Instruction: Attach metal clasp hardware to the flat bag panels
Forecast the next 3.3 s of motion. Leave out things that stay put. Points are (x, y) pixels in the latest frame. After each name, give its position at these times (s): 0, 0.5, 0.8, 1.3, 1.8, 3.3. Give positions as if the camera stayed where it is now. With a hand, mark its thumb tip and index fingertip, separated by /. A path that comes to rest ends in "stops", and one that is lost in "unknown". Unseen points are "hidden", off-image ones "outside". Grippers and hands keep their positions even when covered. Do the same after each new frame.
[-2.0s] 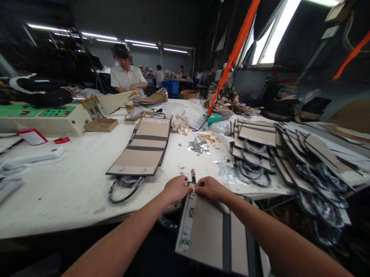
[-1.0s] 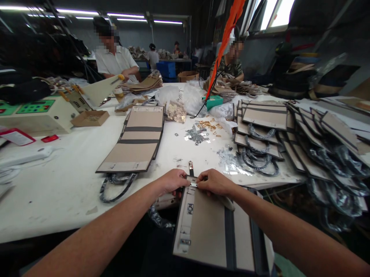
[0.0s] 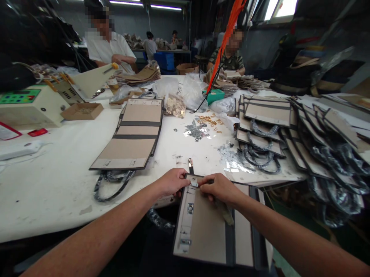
wrapped-handle hand tool: (224, 211) (216, 220) (222, 210) (215, 187) (198, 176) (180, 178)
right hand: (202, 190)/(198, 189) (197, 187)/(196, 189) (198, 186)/(198, 189) (202, 163)/(206, 165) (212, 151)/(213, 165) (180, 153)/(191, 169)

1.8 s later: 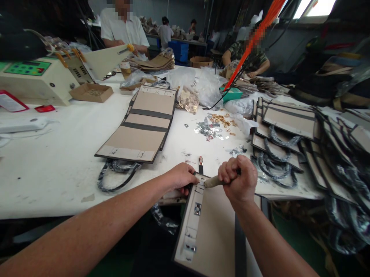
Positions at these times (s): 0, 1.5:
wrapped-handle hand tool: (215, 181) (198, 182)
right hand: (236, 156)/(235, 171) (201, 153)/(211, 173)

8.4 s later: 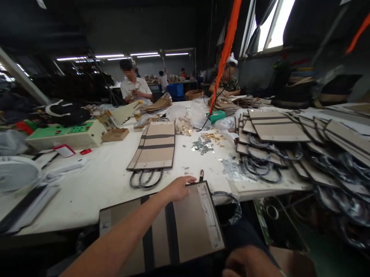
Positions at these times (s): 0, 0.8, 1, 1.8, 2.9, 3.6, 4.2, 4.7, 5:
beige and black bag panel: (162, 229) (156, 221) (156, 215) (155, 217) (154, 228) (154, 228) (155, 222) (157, 202) (156, 206)
left hand: (186, 192)/(196, 180) (197, 198)/(197, 186) (196, 198)/(197, 186) (197, 200)/(198, 186) (198, 203)/(197, 188) (198, 203)/(197, 188) (197, 201)/(200, 189) (197, 209)/(198, 189) (199, 214)/(199, 187)
right hand: (221, 255)/(224, 256) (205, 191)/(201, 184) (205, 191)/(201, 184) (221, 177)/(219, 175) (200, 186)/(197, 188) (201, 186)/(200, 186) (208, 180)/(208, 181) (208, 157)/(207, 155) (201, 154)/(201, 152)

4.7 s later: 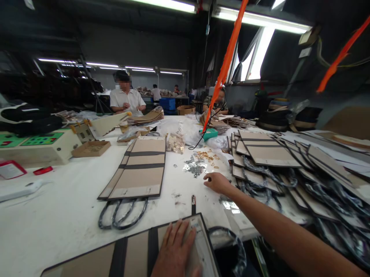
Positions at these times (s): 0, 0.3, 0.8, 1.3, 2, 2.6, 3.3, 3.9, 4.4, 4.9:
beige and black bag panel: (138, 255) (136, 263) outside outside outside outside outside outside outside outside
wrapped-handle hand tool: hidden hidden hidden hidden hidden hidden (204, 219) (190, 217) (188, 221) (185, 223)
square metal clasp washer: hidden (196, 174) (200, 190) (209, 254) stops
left hand: (194, 261)/(196, 230) (196, 271)/(197, 228) (201, 269)/(199, 229) outside/(200, 229) (210, 272)/(200, 231) (208, 265)/(200, 230) (208, 266)/(199, 229) stops
right hand: (206, 183)/(204, 180) (198, 178)/(197, 175) (200, 191)/(200, 192) (209, 255)/(207, 261) (209, 256)/(207, 259) (209, 258)/(207, 259) (213, 187)/(217, 203) (186, 191)/(195, 212) (181, 195)/(190, 215) (184, 197)/(194, 219)

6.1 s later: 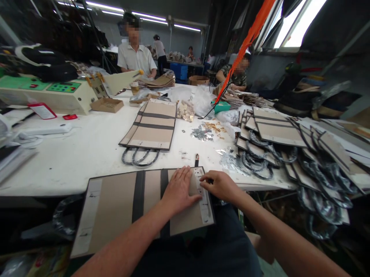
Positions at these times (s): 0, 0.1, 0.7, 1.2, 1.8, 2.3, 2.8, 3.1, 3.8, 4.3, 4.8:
beige and black bag panel: (149, 206) (146, 204) (145, 203) (153, 204) (149, 198) (151, 198) (151, 198) (151, 195) stops
wrapped-handle hand tool: hidden hidden hidden hidden hidden hidden hidden hidden (209, 173) (200, 175) hidden
left hand: (200, 194)/(194, 170) (200, 195)/(194, 170) (194, 201)/(191, 172) (184, 227)/(191, 205) (172, 215)/(190, 206) (197, 226)/(205, 191) (196, 225)/(204, 190) (195, 223)/(203, 189) (196, 224)/(203, 189) (193, 224)/(201, 190) (192, 224)/(200, 192)
right hand: (201, 181)/(200, 182) (202, 188)/(200, 189) (200, 192)/(199, 197) (201, 188)/(204, 191) (203, 182)/(204, 185) (202, 181)/(203, 184) (211, 173)/(209, 178) (211, 172)/(210, 178) (224, 152)/(222, 164) (201, 153)/(202, 169) (192, 154)/(196, 172)

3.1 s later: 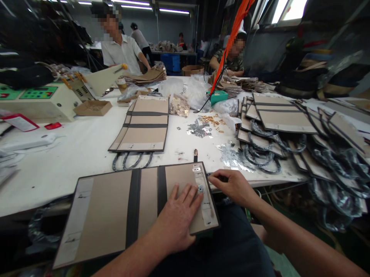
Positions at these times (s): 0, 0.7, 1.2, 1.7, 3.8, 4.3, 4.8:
beige and black bag panel: (146, 209) (146, 208) (146, 205) (145, 205) hidden outside (202, 260)
wrapped-handle hand tool: hidden (209, 179) (197, 185) hidden hidden hidden hidden
right hand: (210, 178)/(211, 183) (223, 153)/(222, 167) (196, 159)/(199, 177) (184, 163)/(191, 183) unknown

